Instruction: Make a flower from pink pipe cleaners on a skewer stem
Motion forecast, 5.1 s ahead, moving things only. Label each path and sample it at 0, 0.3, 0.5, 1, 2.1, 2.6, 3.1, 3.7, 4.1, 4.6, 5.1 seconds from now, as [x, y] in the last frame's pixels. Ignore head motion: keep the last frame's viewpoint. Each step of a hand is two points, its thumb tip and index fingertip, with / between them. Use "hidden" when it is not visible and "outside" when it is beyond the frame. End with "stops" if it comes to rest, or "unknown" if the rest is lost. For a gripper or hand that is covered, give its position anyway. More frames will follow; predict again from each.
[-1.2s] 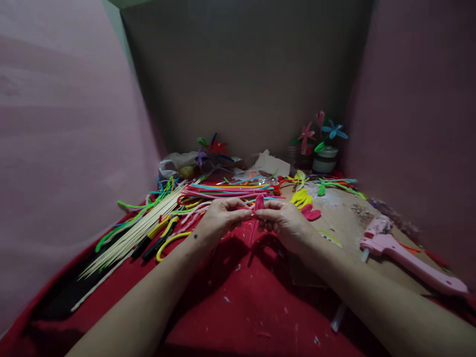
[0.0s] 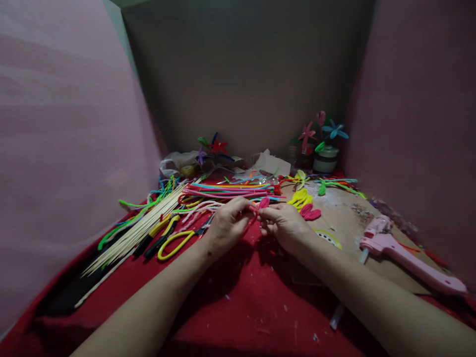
left hand: [254, 214]/[258, 215] [254, 214]/[257, 220] [253, 215]/[256, 221] [256, 220]/[251, 227] [258, 218]/[259, 228] [263, 220]/[262, 230] [262, 214]/[262, 227] [261, 214]/[260, 225] [259, 216]/[259, 226] [256, 217]/[259, 225] [253, 217]/[255, 225]

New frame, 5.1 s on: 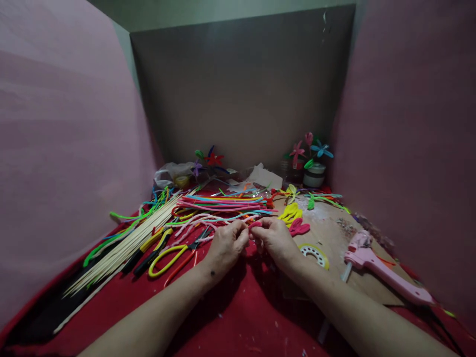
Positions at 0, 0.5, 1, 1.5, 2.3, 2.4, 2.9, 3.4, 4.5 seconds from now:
right hand: [254, 232]/[254, 235] [255, 231]/[254, 231] [254, 233]/[253, 231] [255, 222]/[255, 227] [257, 232]/[257, 225] [257, 232]/[258, 224] [257, 233]/[258, 223] [253, 227]/[252, 227] [250, 229]/[252, 232]

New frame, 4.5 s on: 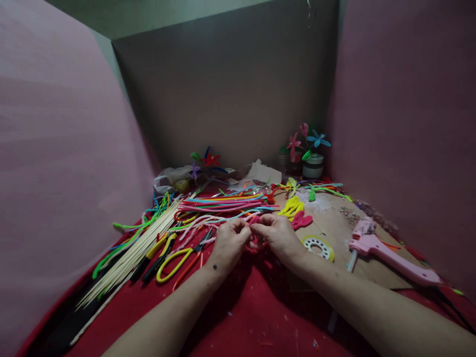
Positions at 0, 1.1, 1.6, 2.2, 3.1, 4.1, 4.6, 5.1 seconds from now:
left hand: [251, 230]/[253, 234] [252, 226]/[252, 231] [253, 225]/[253, 224] [248, 222]/[251, 226] [252, 235]/[253, 239] [258, 229]/[255, 237] [256, 228]/[253, 237] [249, 227]/[243, 231]
right hand: [252, 226]/[254, 230] [253, 224]/[258, 228] [253, 221]/[258, 225] [252, 222]/[251, 225] [256, 229]/[265, 231] [257, 224]/[254, 226] [260, 210]/[260, 223] [259, 211]/[254, 222]

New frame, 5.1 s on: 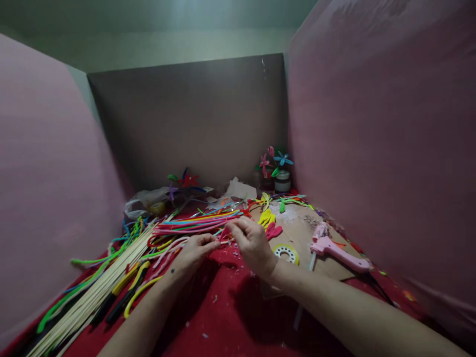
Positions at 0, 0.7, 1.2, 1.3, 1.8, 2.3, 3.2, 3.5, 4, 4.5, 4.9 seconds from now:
pink pipe cleaner folded into a petal: [224, 235] [268, 235] stops
long pink pipe cleaner: hidden hidden hidden hidden hidden hidden hidden [222, 221] [232, 215] [243, 129] [223, 205]
left hand: [224, 244]/[219, 249] [256, 223]/[252, 231] [214, 221]/[217, 222] [211, 222]/[215, 222] [208, 220]/[209, 223] [247, 218]/[246, 222] [215, 228]/[214, 218] [216, 228]/[215, 218] [215, 228]/[215, 218] [222, 214]/[220, 206] [197, 208]/[200, 208]
right hand: [230, 228]/[227, 239] [228, 272]/[230, 276] [232, 269]/[226, 271] [230, 268]/[226, 271] [231, 265]/[226, 268] [230, 263]/[227, 267] [251, 213]/[245, 213] [248, 220]/[247, 222] [259, 210]/[258, 213] [280, 181]/[277, 179] [260, 207]/[259, 204]

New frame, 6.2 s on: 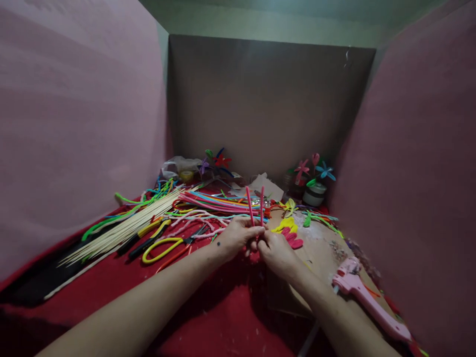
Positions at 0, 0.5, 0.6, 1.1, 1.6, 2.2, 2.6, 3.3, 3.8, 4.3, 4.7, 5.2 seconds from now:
long pink pipe cleaner: [257, 222] [250, 213] [251, 212] [252, 212] [248, 210] [251, 213] [251, 215] [252, 215] [254, 216] [258, 217] [259, 222] [260, 226]
left hand: [268, 228]/[267, 234] [262, 222]/[262, 226] [263, 222]/[262, 225] [262, 222]/[262, 226] [263, 225]/[260, 230] [261, 224]/[253, 228] [263, 225]/[256, 230] [265, 225]/[257, 232] [264, 225]/[256, 233] [260, 225]/[262, 227] [262, 227]/[260, 230] [257, 233]/[253, 237]
right hand: [260, 241]/[254, 250] [259, 231]/[255, 236] [258, 232]/[254, 236] [258, 234]/[256, 236] [257, 231]/[257, 238] [258, 233]/[256, 235] [258, 235]/[255, 237] [257, 234]/[257, 237] [260, 233]/[260, 238] [261, 232]/[262, 235] [262, 234]/[263, 238] [257, 238]/[260, 245]

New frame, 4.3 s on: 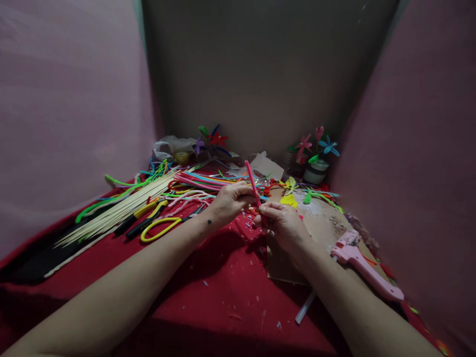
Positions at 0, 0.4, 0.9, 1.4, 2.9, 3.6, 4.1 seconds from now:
long pink pipe cleaner: [256, 193] [257, 199] [258, 203] [257, 206] [255, 198] [257, 210] [255, 211]
left hand: [258, 201]/[260, 203] [260, 203]/[259, 207] [255, 209]/[251, 214] [257, 209]/[254, 215] [258, 207]/[254, 213] [256, 209]/[255, 211] [255, 215]/[257, 219]
right hand: [259, 208]/[260, 211] [260, 211]/[261, 214] [255, 214]/[258, 221] [261, 213]/[258, 219] [260, 207]/[257, 211] [255, 213]/[253, 219] [255, 215]/[255, 221]

